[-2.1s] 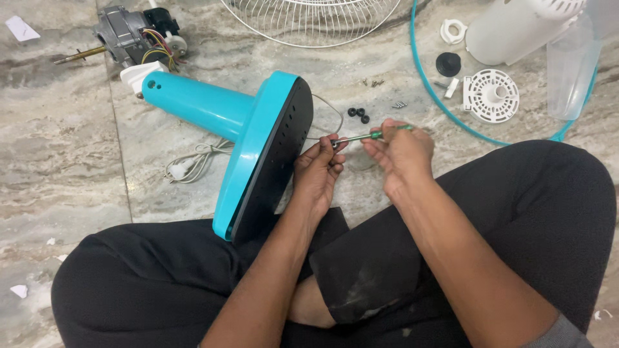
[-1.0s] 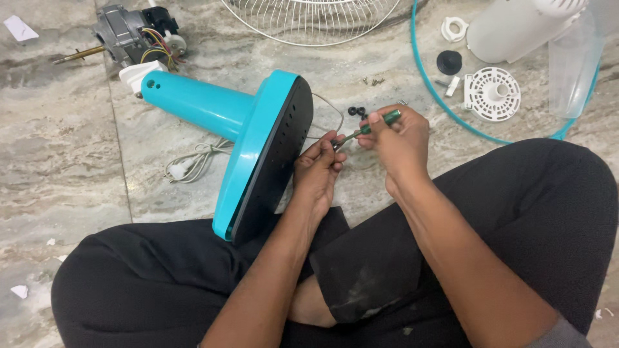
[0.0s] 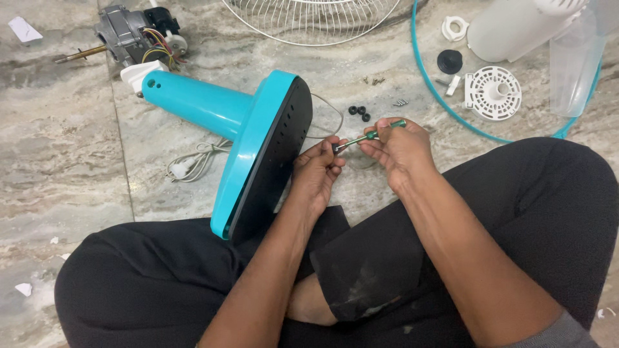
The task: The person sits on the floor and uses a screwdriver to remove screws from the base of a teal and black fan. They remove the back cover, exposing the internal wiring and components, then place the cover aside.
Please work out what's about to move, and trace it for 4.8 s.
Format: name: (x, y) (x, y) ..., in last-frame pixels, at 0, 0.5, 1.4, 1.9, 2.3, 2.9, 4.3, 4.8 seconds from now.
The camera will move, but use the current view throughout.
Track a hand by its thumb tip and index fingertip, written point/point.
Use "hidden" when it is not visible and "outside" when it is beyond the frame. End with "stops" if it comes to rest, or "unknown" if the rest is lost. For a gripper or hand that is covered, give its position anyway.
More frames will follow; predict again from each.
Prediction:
green-handled screwdriver: (372, 134) (371, 135) (372, 120) (363, 126) (362, 127) (427, 104) (406, 96) (385, 105)
small black rubber foot: (336, 148) (335, 149) (334, 142) (333, 143) (334, 144) (342, 143) (355, 123) (355, 126)
left hand: (330, 141)/(339, 142) (328, 140)/(340, 143) (321, 134)/(339, 135) (323, 135)/(339, 137) (323, 135)/(340, 139) (334, 129)/(342, 140) (358, 127)/(352, 119) (350, 135)/(346, 141)
right hand: (378, 123)/(379, 123) (375, 125)/(376, 124) (372, 105)/(371, 110) (360, 120)/(357, 119) (358, 124)/(355, 124) (399, 99)/(400, 93) (384, 104)/(388, 105) (369, 116)/(369, 115)

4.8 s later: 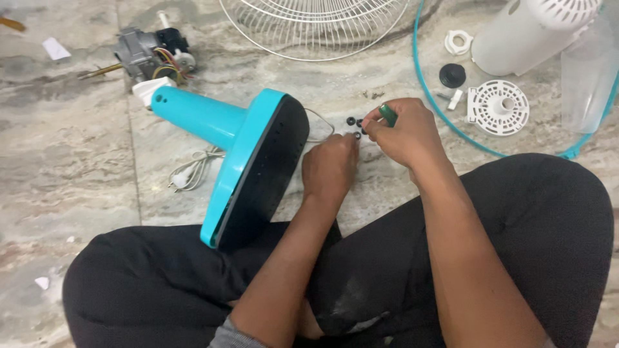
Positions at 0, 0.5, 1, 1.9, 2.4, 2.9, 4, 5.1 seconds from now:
green-handled screwdriver: (385, 115) (372, 119) (331, 143) (328, 163) (332, 162) (335, 158) (407, 143) (580, 113)
teal fan base: (241, 153) (241, 153) (247, 146) (190, 147) (178, 149) (181, 142) (229, 156) (256, 153)
black vented base cover: (263, 171) (263, 171) (279, 172) (252, 189) (244, 191) (251, 181) (347, 213) (461, 113)
left hand: (352, 144)/(348, 150) (334, 165)/(334, 168) (253, 180)/(262, 165) (182, 207)/(180, 199) (161, 208)/(142, 186) (160, 204)/(160, 177) (166, 200)/(160, 177) (240, 180)/(228, 138)
right hand: (368, 126)/(369, 126) (356, 117)/(345, 118) (312, 142)/(311, 106) (301, 150)/(301, 110) (302, 148)/(296, 115) (307, 141)/(301, 130) (370, 134)/(373, 137) (535, 118)/(522, 83)

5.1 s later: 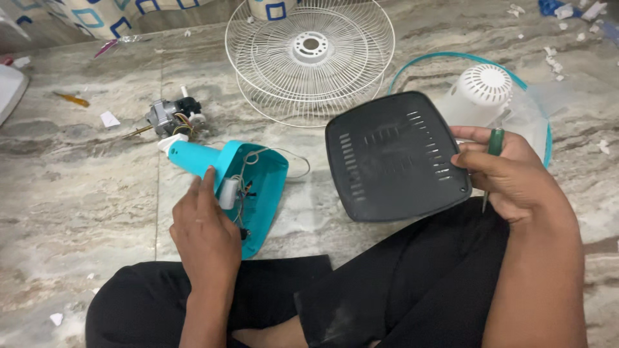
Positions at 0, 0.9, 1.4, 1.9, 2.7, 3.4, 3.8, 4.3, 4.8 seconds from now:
green-handled screwdriver: (492, 158) (496, 145) (536, 107) (511, 97) (439, 119) (417, 118) (398, 115) (357, 152) (293, 170)
teal fan base: (244, 191) (227, 199) (200, 212) (200, 212) (200, 212) (200, 212) (200, 212) (200, 212) (209, 193)
black vented base cover: (397, 157) (415, 106) (408, 62) (420, 62) (435, 71) (436, 57) (416, 83) stops
white vented motor housing: (476, 102) (476, 102) (476, 102) (477, 114) (480, 122) stops
left hand: (214, 204)/(207, 169) (308, 137)/(298, 127) (359, 92)/(355, 78) (384, 74)/(382, 61) (402, 87)/(394, 68) (410, 97)/(413, 78) (385, 115)/(381, 95) (308, 155)/(296, 126) (249, 184)/(252, 162)
right hand: (457, 161)/(449, 135) (462, 138)/(469, 114) (484, 102)/(519, 91) (465, 115)/(516, 80) (437, 121)/(427, 116) (417, 127)/(410, 118) (388, 112)/(392, 116) (342, 132)/(342, 144) (293, 166)/(302, 168)

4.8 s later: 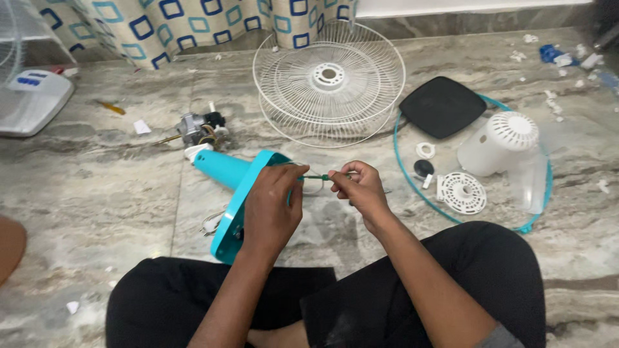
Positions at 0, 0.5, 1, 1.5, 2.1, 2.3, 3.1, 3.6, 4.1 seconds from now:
green-handled screwdriver: (331, 178) (325, 193) (328, 176) (326, 189) (322, 192) (320, 192) (318, 192) (315, 194) (287, 198)
teal fan base: (242, 198) (273, 196) (271, 183) (269, 196) (277, 188) (277, 189) (271, 190) (266, 191) (237, 193)
left hand: (300, 186)/(305, 167) (260, 188)/(242, 166) (238, 182)/(227, 173) (216, 208)/(203, 196) (229, 215)/(234, 192) (261, 229)/(236, 187) (242, 219)/(223, 188) (235, 222)/(215, 194) (180, 234)/(147, 204)
right hand: (332, 174)/(338, 177) (318, 197)/(317, 203) (307, 193)/(315, 183) (305, 207)/(317, 198) (304, 210)/(314, 203) (304, 210)/(314, 203) (297, 207)/(311, 202) (294, 216)/(303, 203) (267, 225)/(274, 212)

